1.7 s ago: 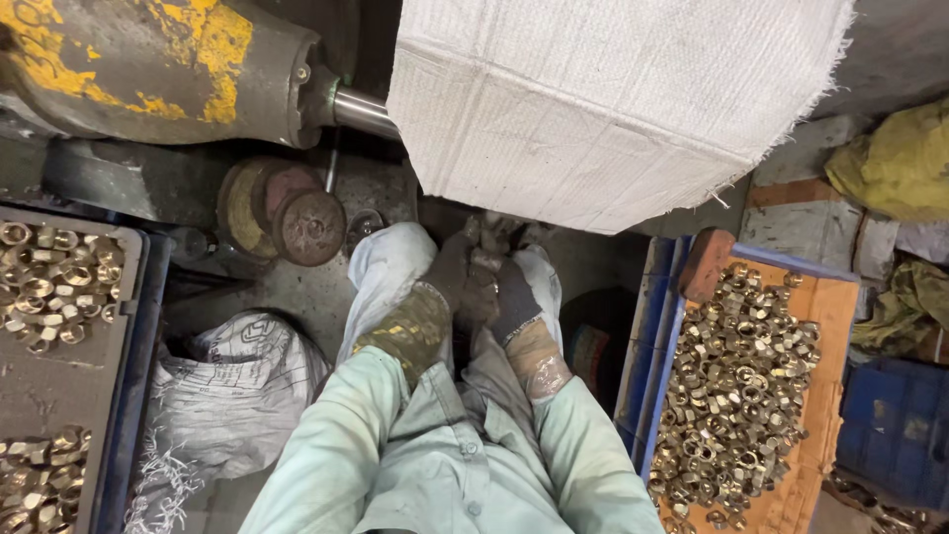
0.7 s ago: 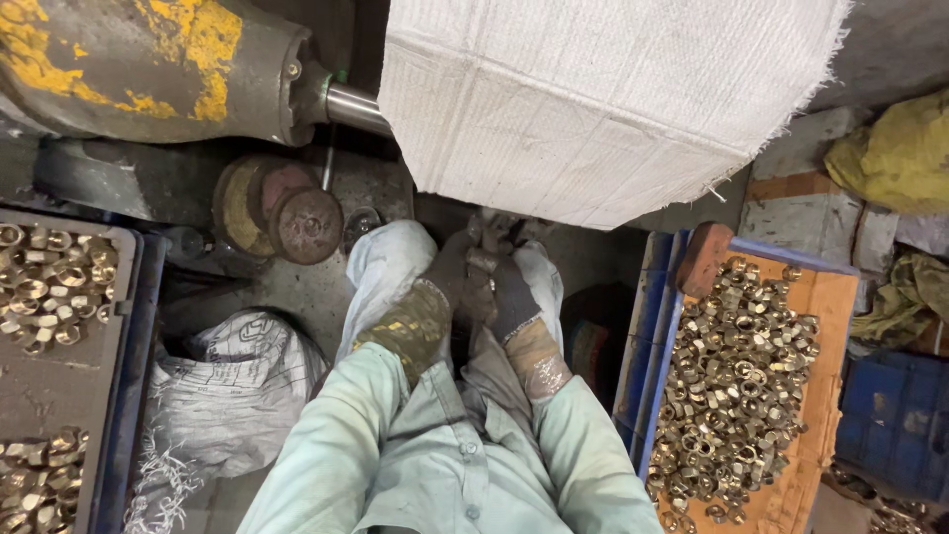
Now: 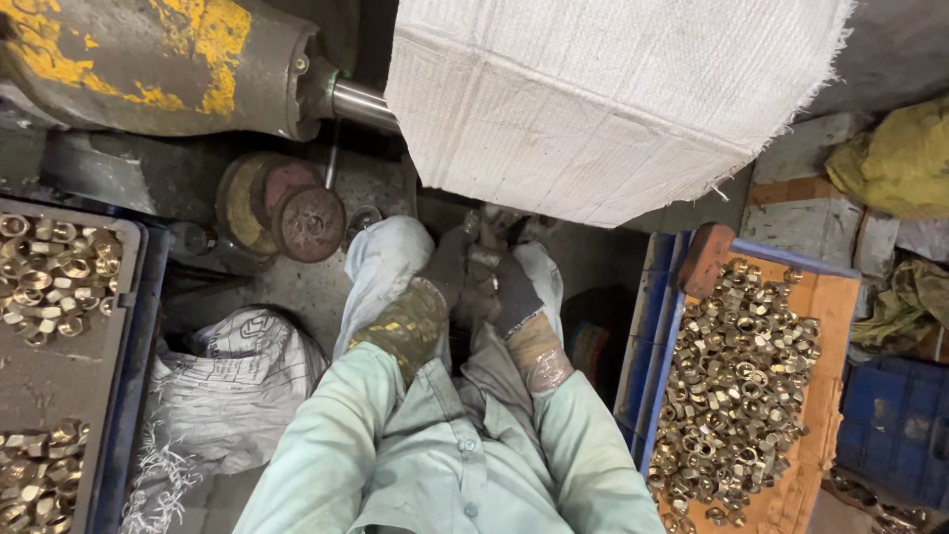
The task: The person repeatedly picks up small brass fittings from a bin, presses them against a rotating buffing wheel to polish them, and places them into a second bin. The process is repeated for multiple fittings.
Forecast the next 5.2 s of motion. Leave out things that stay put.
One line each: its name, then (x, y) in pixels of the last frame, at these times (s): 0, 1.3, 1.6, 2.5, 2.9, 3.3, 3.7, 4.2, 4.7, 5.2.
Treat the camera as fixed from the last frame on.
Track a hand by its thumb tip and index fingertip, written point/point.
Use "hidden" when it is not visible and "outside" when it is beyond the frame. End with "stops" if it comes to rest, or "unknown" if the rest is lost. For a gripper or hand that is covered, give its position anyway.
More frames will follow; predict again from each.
metal holding rod: (491, 257) (489, 266) (498, 258) (503, 264) (491, 259) (500, 261) (492, 306) (494, 384) (492, 370) (499, 266)
brass hex nut: hidden hidden hidden hidden hidden hidden (485, 267) (498, 346) (499, 326) (491, 338)
left hand: (470, 217)/(489, 237) (474, 211)/(484, 226) (485, 221)/(477, 254) (487, 227)/(491, 251) (474, 219)/(490, 239) (480, 222)/(484, 254) (470, 245)/(489, 263) (489, 332)/(519, 329) (479, 318)/(511, 316) (476, 224)/(495, 238)
right hand: (471, 258)/(465, 243) (483, 251)/(475, 236) (513, 251)/(489, 250) (499, 251)/(498, 266) (493, 257)/(490, 261) (507, 252)/(488, 256) (482, 301)/(478, 279) (466, 412)/(458, 378) (473, 391)/(461, 361) (493, 265)/(497, 270)

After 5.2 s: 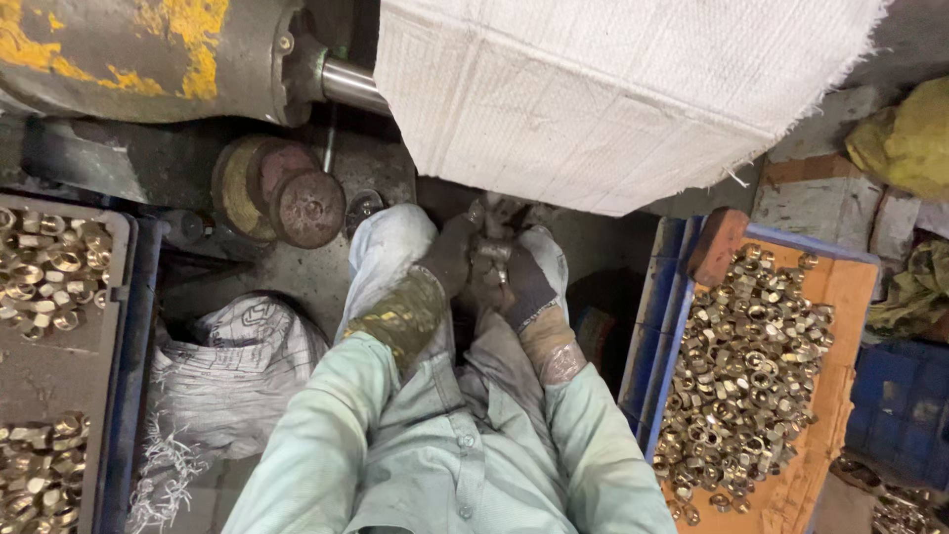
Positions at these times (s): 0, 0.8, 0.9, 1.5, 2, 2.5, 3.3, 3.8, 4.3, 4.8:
metal holding rod: (498, 252) (477, 384) (477, 387) (475, 388) (482, 364) (498, 259) (483, 368) (477, 395) (481, 391) (386, 361)
brass hex nut: (490, 325) (477, 345) (477, 349) (474, 355) (475, 328) (490, 220) (478, 331) (472, 363) (472, 358) (213, 343)
left hand: (475, 210)/(495, 224) (462, 337)/(491, 324) (460, 338)/(490, 328) (455, 345)/(484, 332) (457, 321)/(478, 306) (475, 215)/(489, 231) (460, 329)/(483, 315) (448, 362)/(479, 346) (432, 369)/(448, 309) (186, 341)/(175, 317)
right hand: (492, 251)/(496, 256) (455, 420)/(442, 383) (456, 424)/(441, 387) (450, 412)/(441, 392) (456, 387)/(461, 359) (483, 249)/(476, 235) (464, 408)/(455, 373) (456, 435)/(448, 395) (454, 427)/(450, 384) (384, 398)/(375, 376)

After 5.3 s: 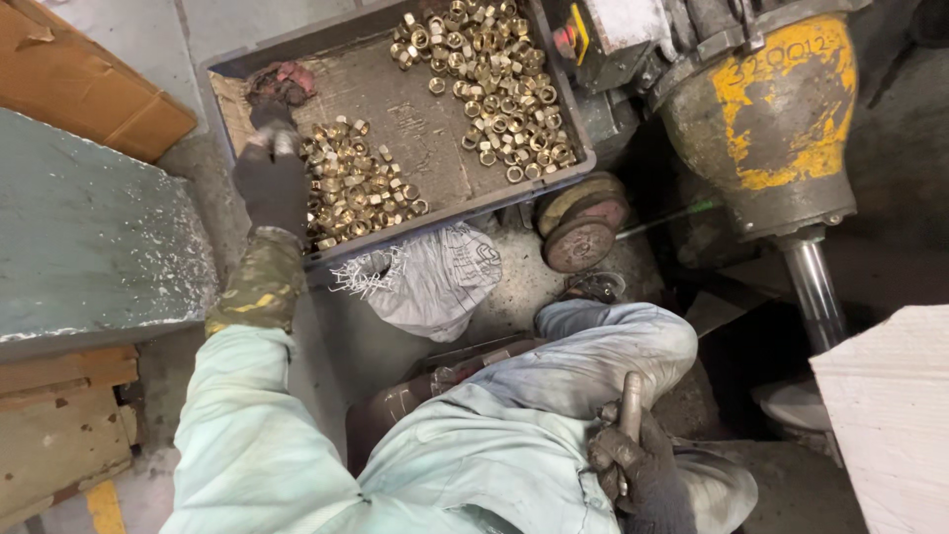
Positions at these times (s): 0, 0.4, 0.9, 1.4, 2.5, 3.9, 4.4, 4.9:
metal holding rod: (629, 415) (616, 437) (631, 445) (667, 482) (663, 495) (671, 447) (661, 450) (729, 503)
brass hex nut: hidden (536, 287) (647, 416) (697, 462) (699, 473) (712, 436) (697, 435) (767, 477)
reddish-brown polishing compound bar: outside outside outside outside outside (726, 470) outside outside
left hand: (297, 131)/(294, 130) (520, 234)/(569, 246) (650, 408)/(692, 425) (713, 452)/(719, 470) (721, 462)/(739, 463) (724, 425)/(742, 428) (719, 426)/(726, 429) (791, 476)/(808, 479)
right hand: (612, 437)/(608, 415) (585, 454)/(588, 423) (596, 464)/(605, 442) (628, 474)/(629, 464) outside (709, 464)/(752, 464) outside (693, 532)/(711, 517)

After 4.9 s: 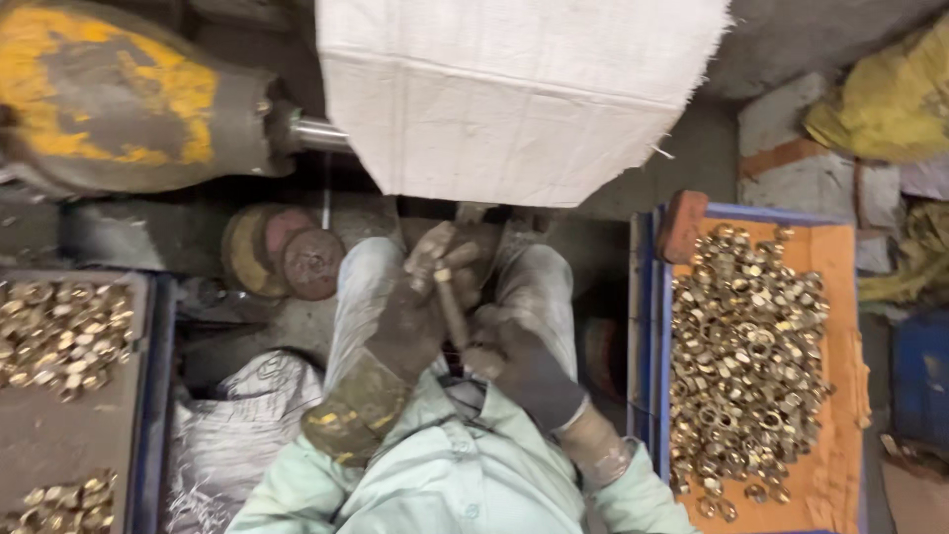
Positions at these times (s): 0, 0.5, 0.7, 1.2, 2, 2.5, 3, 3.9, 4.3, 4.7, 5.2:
metal holding rod: (452, 316) (448, 335) (449, 323) (452, 275) (454, 265) (458, 263) (452, 273) (454, 269) (457, 261) (454, 264) (465, 270)
brass hex nut: (442, 274) (447, 299) (447, 283) (443, 240) (446, 231) (446, 237) (446, 243) (449, 236) (452, 227) (446, 234) hidden
left hand: (426, 267)/(446, 248) (413, 274)/(441, 259) (426, 274)/(459, 263) (434, 237)/(454, 244) (431, 237)/(452, 246) (443, 237)/(469, 246) (435, 239)/(451, 249) (437, 236)/(456, 249) (441, 237)/(460, 263) (436, 240)/(457, 246) (449, 237)/(460, 265)
right hand: (476, 351)/(475, 326) (435, 368)/(427, 350) (440, 358)/(426, 335) (440, 286)/(434, 283) (446, 272)/(441, 259) (447, 267)/(454, 258) (432, 280)/(432, 271) (437, 267)/(431, 254) (442, 256)/(451, 264) (440, 263)/(430, 247) (461, 264)/(451, 267)

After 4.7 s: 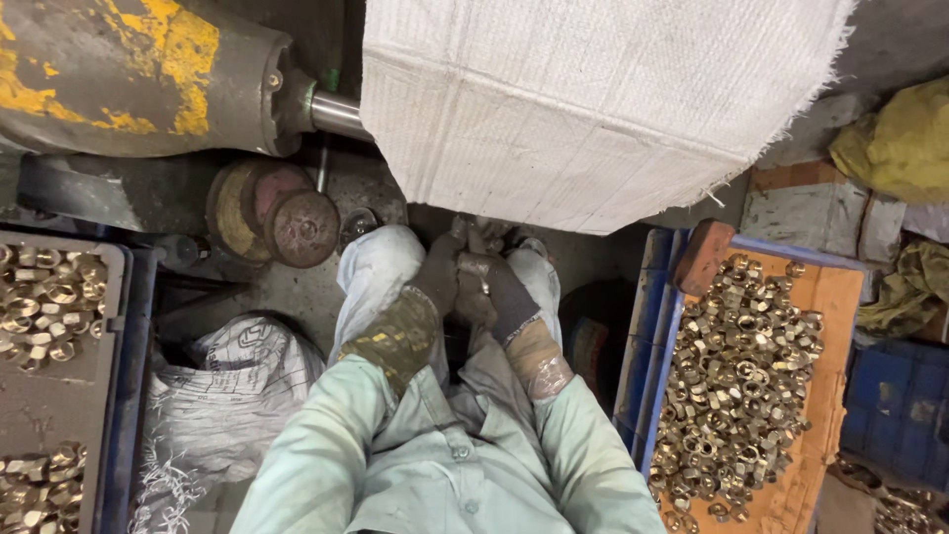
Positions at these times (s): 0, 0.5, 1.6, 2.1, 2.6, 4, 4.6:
metal holding rod: (480, 261) (489, 266) (485, 264) (489, 265) (482, 253) (495, 284) (479, 374)
brass hex nut: (473, 225) hidden hidden hidden (476, 219) (489, 247) (478, 338)
left hand: (460, 229)/(482, 238) (473, 226)/(482, 259) (460, 228)/(477, 240) (466, 227)/(486, 254) (461, 217)/(481, 234) (473, 238)/(485, 262) (457, 330)/(503, 318)
right hand: (466, 259)/(456, 239) (485, 259)/(475, 261) (464, 255)/(462, 247) (471, 260)/(469, 257) (468, 262)/(462, 250) (482, 273)/(485, 279) (443, 401)/(462, 356)

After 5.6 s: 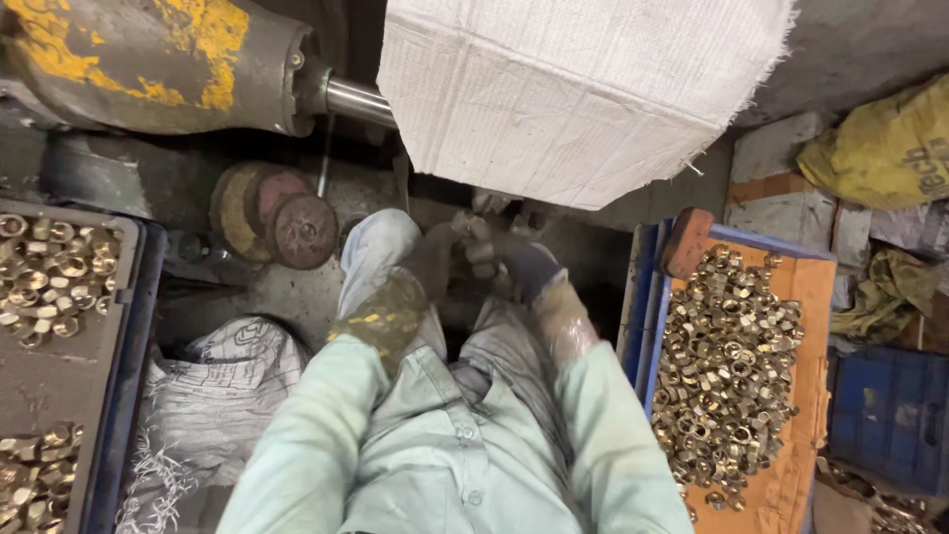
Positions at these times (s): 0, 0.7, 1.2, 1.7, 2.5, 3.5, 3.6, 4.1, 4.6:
metal holding rod: (492, 249) (476, 365) (478, 365) (490, 325) (495, 246) (470, 362) (469, 362) (464, 363) (406, 366)
brass hex nut: (474, 225) (472, 331) (473, 329) (482, 289) hidden (462, 329) (460, 327) (454, 332) (378, 344)
left hand: (463, 222)/(479, 237) (457, 331)/(495, 310) (457, 332)/(491, 312) (464, 273)/(492, 268) (466, 216)/(480, 229) (451, 339)/(469, 311) (451, 334)/(470, 310) (443, 344)/(456, 280) (388, 357)/(399, 295)
right hand: (473, 244)/(470, 240) (451, 397)/(466, 322) (453, 395)/(468, 316) (486, 335)/(474, 315) (491, 237)/(487, 237) (449, 371)/(434, 369) (447, 375)/(432, 364) (451, 400)/(428, 370) (417, 399)/(398, 386)

